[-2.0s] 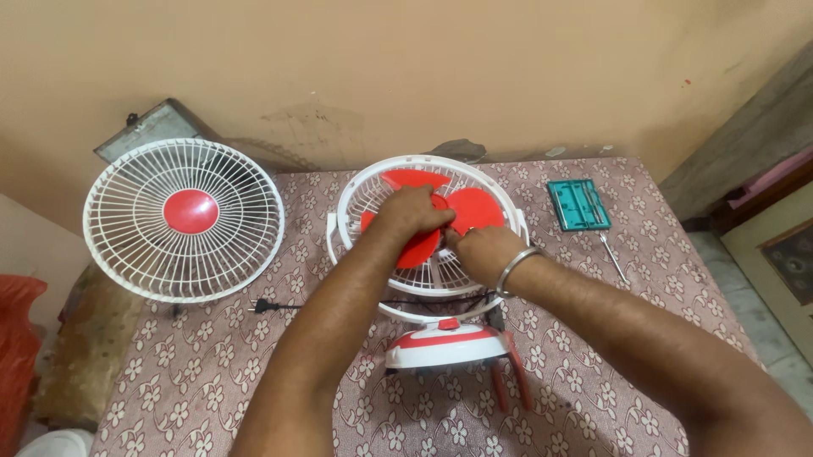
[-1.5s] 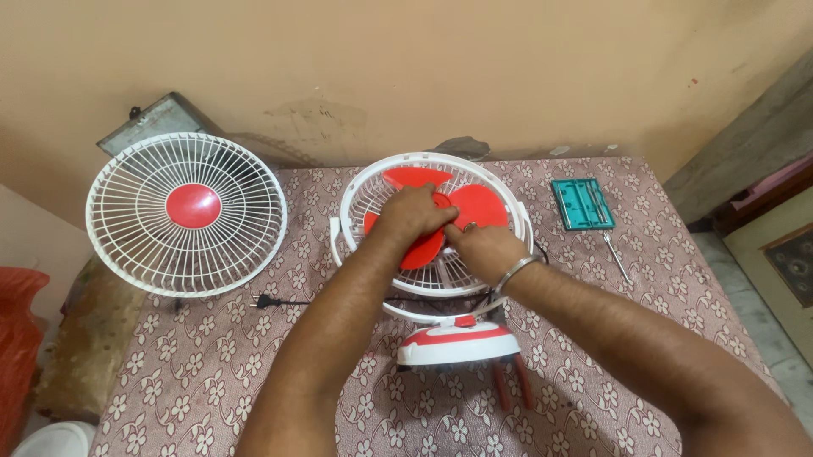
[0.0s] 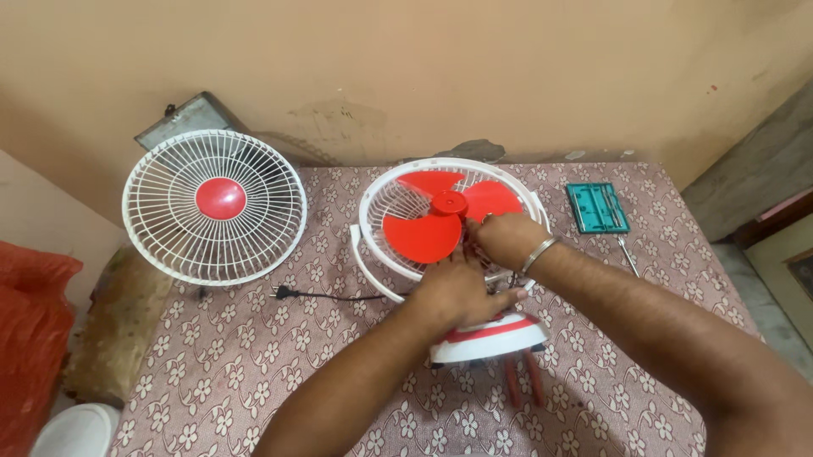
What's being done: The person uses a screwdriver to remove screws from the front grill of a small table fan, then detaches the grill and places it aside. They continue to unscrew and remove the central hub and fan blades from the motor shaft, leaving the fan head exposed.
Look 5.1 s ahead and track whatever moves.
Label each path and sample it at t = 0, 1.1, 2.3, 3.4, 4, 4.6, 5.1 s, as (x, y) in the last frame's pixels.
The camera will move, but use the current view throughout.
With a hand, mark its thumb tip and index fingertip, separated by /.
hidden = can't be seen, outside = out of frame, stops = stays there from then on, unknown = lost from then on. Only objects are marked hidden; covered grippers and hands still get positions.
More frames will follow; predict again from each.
green-handled screwdriver: hidden hidden hidden hidden (582, 239) (570, 261) (575, 248)
left hand: (522, 298)/(472, 247) (500, 308)/(479, 261) (486, 306)/(462, 288) (503, 307)/(491, 269) (467, 286)/(455, 219) (437, 228)/(449, 222) (449, 201)/(450, 201)
right hand: (481, 240)/(474, 224) (469, 248)/(468, 236) (468, 236)/(459, 226) (484, 251)/(485, 235) (571, 241)/(574, 234) (541, 264)/(547, 274) (542, 252)/(549, 259)

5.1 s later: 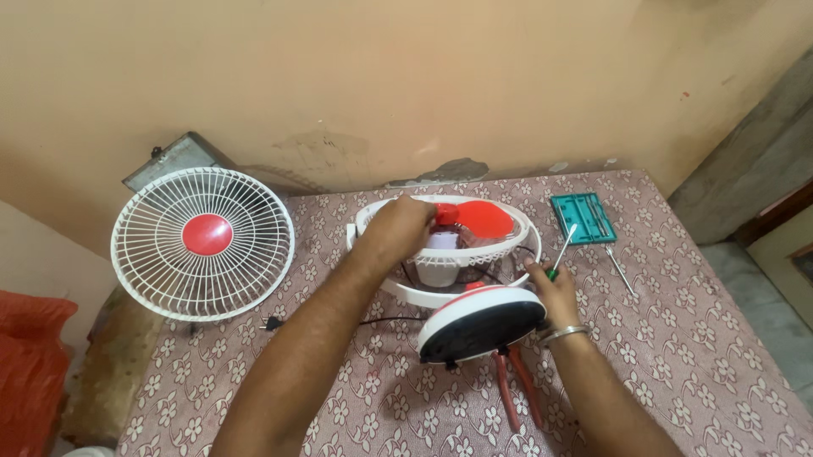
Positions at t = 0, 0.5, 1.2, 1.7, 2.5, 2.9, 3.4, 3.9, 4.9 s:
green-handled screwdriver: (560, 256) (558, 259) (520, 227) (464, 226) stops
left hand: (431, 222)/(431, 221) (431, 226)/(430, 224) (437, 227)/(433, 226) (439, 228)/(435, 227) (442, 226)/(439, 226) (443, 226)/(439, 227) stops
right hand: (529, 263)/(537, 270) (527, 270)/(537, 276) (532, 243)/(530, 225) (472, 224)/(475, 222) (469, 231)/(475, 226) (467, 237)/(487, 228) (473, 236)/(486, 222) (467, 241)/(488, 230) (474, 240)/(485, 234)

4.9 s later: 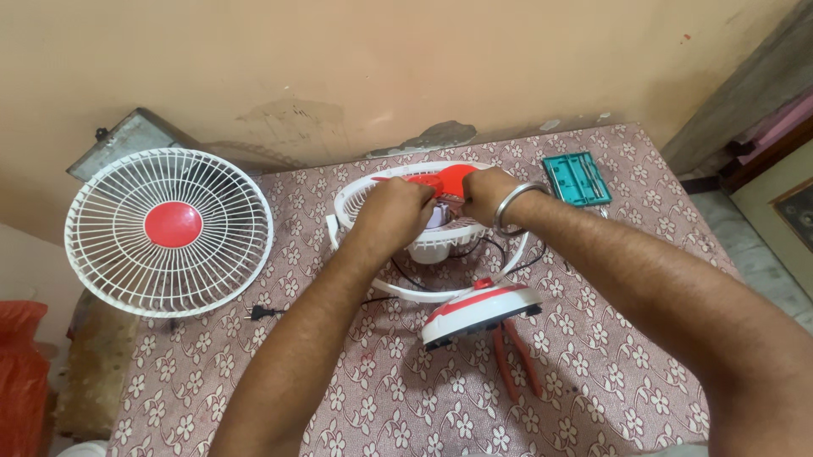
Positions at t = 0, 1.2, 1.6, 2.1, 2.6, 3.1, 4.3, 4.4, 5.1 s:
left hand: (434, 203)/(430, 201) (429, 204)/(427, 199) (426, 205)/(423, 201) (426, 206)/(427, 200) (421, 201)/(415, 191) (427, 180)/(426, 188) (419, 182)/(424, 185) stops
right hand: (462, 211)/(473, 205) (449, 208)/(469, 205) (449, 205)/(464, 202) (452, 205)/(467, 199) (450, 210)/(462, 190) (441, 201)/(448, 186) (438, 197)/(425, 185) (436, 199)/(430, 186) (433, 199)/(426, 194)

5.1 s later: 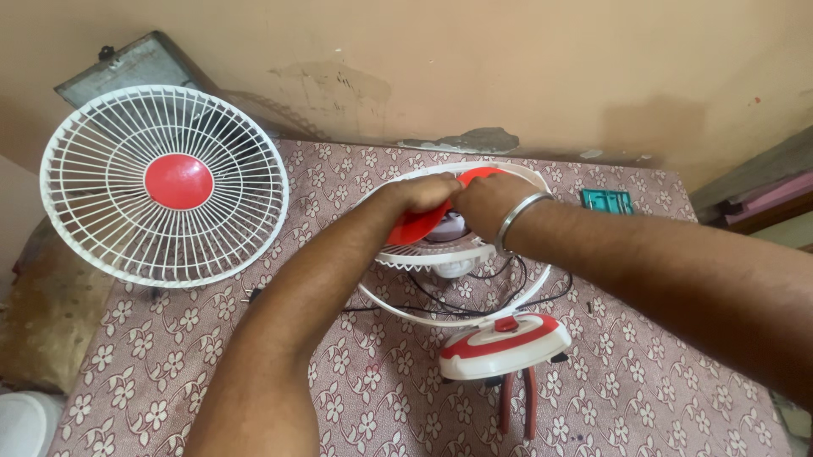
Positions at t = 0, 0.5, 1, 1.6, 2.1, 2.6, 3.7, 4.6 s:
white and red table fan: (451, 246) (453, 244) (458, 245) (457, 259) (455, 252) (468, 209) (497, 220) (494, 208)
green-handled screwdriver: hidden (478, 178) (710, 279) (581, 294) (572, 252) (595, 235) hidden (596, 274)
left hand: (457, 188)/(456, 193) (470, 191)/(459, 198) (470, 200)/(459, 176) (464, 220)/(445, 195) (364, 193)/(335, 191) (358, 126)/(353, 146) (405, 135)/(399, 134) (394, 259)/(375, 142)
right hand: (478, 218)/(469, 210) (494, 192)/(504, 175) (680, 269)/(686, 258) (579, 283)/(568, 284) (542, 266)/(555, 263) (557, 241)/(571, 240) (539, 264)/(541, 250) (546, 294)/(588, 244)

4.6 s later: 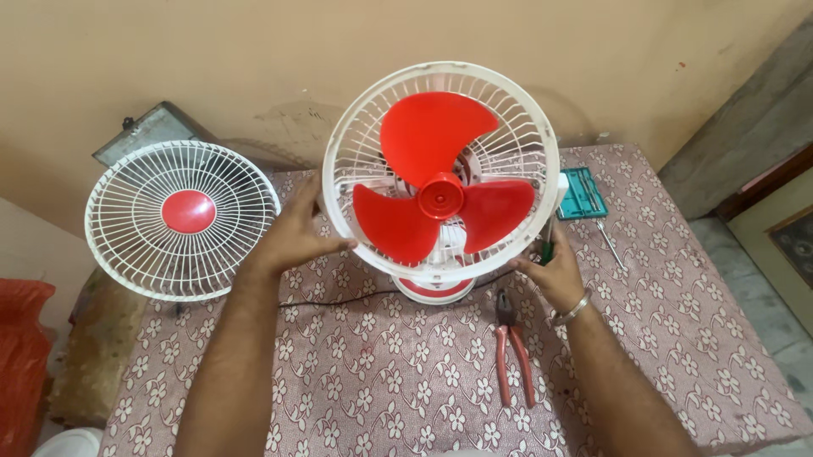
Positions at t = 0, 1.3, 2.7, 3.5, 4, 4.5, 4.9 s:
white and red table fan: (442, 193) (440, 189) (435, 212) (442, 212) (443, 207) (443, 200) (448, 205)
green-handled screwdriver: (550, 236) (598, 214) (534, 241) (550, 255) (559, 264) (426, 247) (429, 254)
left hand: (359, 245)/(330, 155) (349, 208)/(334, 177) (353, 224)/(357, 222) (361, 226)/(361, 230) (364, 224)/(361, 231) (364, 224)/(360, 229) (364, 227)/(362, 237)
right hand: (509, 261)/(540, 212) (559, 213)/(570, 207) (523, 233)/(522, 227) (519, 234)/(520, 231) (558, 279)/(559, 281) (428, 256)/(431, 250) (433, 259)/(432, 250)

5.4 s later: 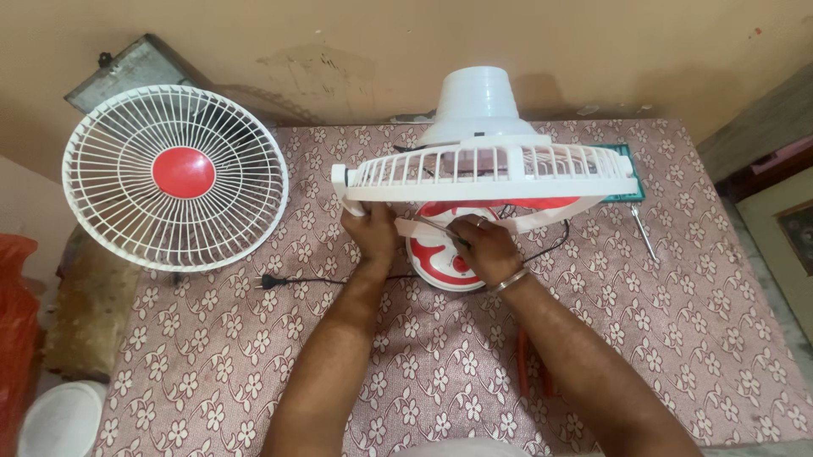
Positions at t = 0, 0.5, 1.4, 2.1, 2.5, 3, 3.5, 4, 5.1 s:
white and red table fan: (478, 179) (479, 175) (520, 165) (527, 163) (508, 153) (520, 158) (513, 156) (487, 154) (467, 171)
green-handled screwdriver: (447, 232) (446, 230) (451, 223) (452, 222) (451, 225) (452, 221) (451, 218) (450, 225) (474, 229)
left hand: (376, 192)/(380, 200) (378, 192)/(382, 197) (398, 174)/(400, 165) (409, 158)/(411, 148) (395, 164)/(394, 165) (409, 156)/(408, 150) (398, 165)/(395, 172) (383, 180)/(383, 187) (377, 194)/(381, 197)
right hand: (453, 240)/(451, 229) (453, 238)/(451, 229) (453, 233)/(452, 221) (452, 239)/(454, 221) (454, 239)/(453, 219) (452, 234)/(454, 222) (453, 236)/(455, 224) (455, 237)/(453, 227) (478, 236)/(481, 228)

